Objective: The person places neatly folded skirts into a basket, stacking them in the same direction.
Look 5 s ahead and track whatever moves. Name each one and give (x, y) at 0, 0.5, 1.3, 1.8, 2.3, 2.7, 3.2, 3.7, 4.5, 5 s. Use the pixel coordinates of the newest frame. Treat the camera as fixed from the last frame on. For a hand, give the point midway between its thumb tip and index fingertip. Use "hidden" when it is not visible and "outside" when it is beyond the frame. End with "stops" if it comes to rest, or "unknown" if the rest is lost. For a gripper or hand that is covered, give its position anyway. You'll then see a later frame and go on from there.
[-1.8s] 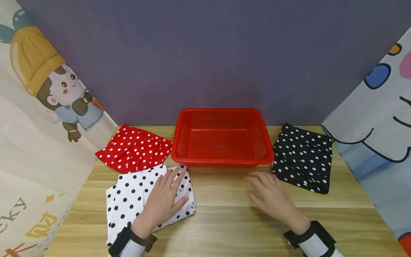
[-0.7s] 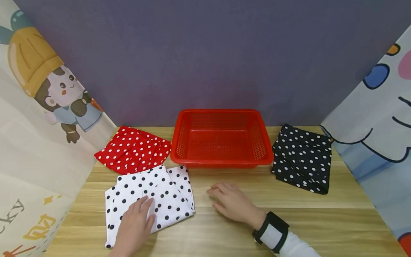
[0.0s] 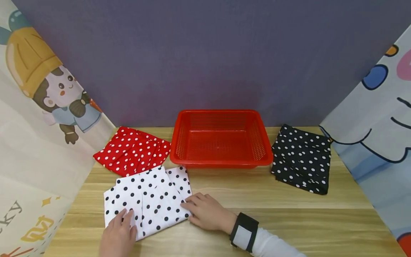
white skirt with black polka dots: (148, 201) (150, 205) (167, 207) (182, 204) (197, 204) (205, 204) (218, 204) (225, 203) stops
left hand: (132, 222) (135, 227) (152, 224) (167, 218) (179, 214) (187, 214) (200, 215) (208, 213) (202, 201) (194, 197)
right hand: (185, 214) (185, 222) (200, 224) (213, 218) (228, 216) (236, 216) (247, 213) (254, 210) (257, 201) (260, 195)

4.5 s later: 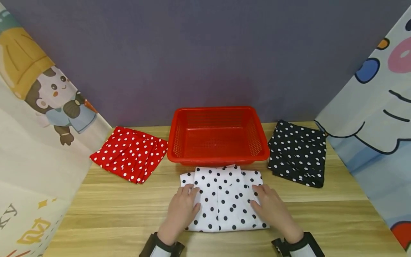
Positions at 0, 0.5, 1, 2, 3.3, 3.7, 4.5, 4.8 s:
white skirt with black polka dots: (223, 199) (223, 199) (223, 199) (221, 200) (221, 183) (221, 165) (221, 140) (220, 134)
left hand: (200, 199) (192, 194) (193, 198) (191, 199) (187, 185) (186, 164) (188, 138) (188, 130)
right hand: (255, 196) (257, 191) (258, 194) (256, 193) (261, 182) (258, 162) (255, 135) (253, 127)

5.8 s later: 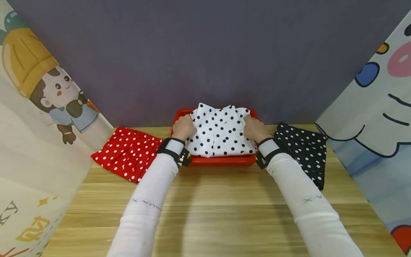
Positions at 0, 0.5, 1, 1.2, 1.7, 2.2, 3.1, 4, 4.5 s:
white skirt with black polka dots: (220, 131) (220, 135) (220, 138) (219, 139) (219, 141) stops
left hand: (192, 127) (196, 130) (197, 134) (198, 135) (198, 135) (196, 136) (197, 139) (194, 169) (195, 182)
right hand: (249, 123) (248, 129) (244, 136) (244, 138) (243, 140) (242, 139) (244, 141) (255, 172) (264, 184)

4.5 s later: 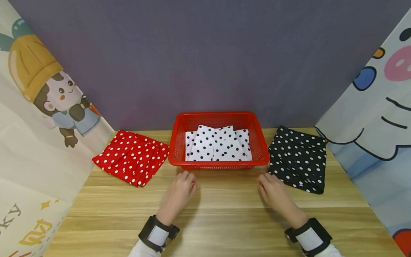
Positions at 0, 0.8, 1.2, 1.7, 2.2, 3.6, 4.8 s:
black skirt with white polka dots: (298, 160) (298, 160) (298, 159) (297, 160) (295, 172) (283, 199) (260, 205)
left hand: (194, 185) (199, 188) (204, 191) (211, 194) (217, 198) (250, 207) (234, 215)
right hand: (263, 187) (296, 174) (303, 172) (300, 178) (293, 190) (268, 214) (287, 201)

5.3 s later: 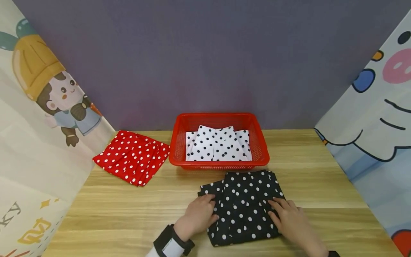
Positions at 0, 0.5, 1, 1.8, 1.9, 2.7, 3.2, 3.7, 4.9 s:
black skirt with white polka dots: (244, 207) (230, 206) (223, 205) (221, 205) (221, 205) (222, 205) (222, 205) (223, 205) (223, 202)
left hand: (218, 212) (205, 211) (197, 207) (193, 205) (192, 203) (191, 199) (192, 199) (192, 200) (190, 203)
right hand: (272, 210) (258, 214) (250, 215) (249, 209) (251, 205) (257, 196) (256, 195) (255, 196) (259, 195)

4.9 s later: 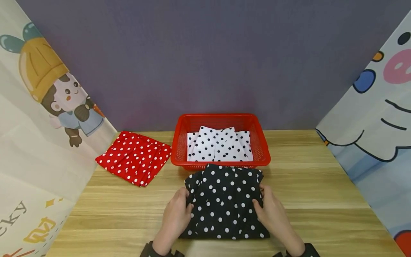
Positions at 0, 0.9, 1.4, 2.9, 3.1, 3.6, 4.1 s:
black skirt with white polka dots: (224, 202) (225, 178) (224, 164) (222, 134) (222, 135) (221, 138) (221, 141)
left hand: (192, 203) (192, 177) (192, 163) (195, 129) (196, 131) (198, 134) (198, 138)
right hand: (260, 195) (259, 171) (257, 155) (251, 123) (250, 125) (247, 130) (246, 133)

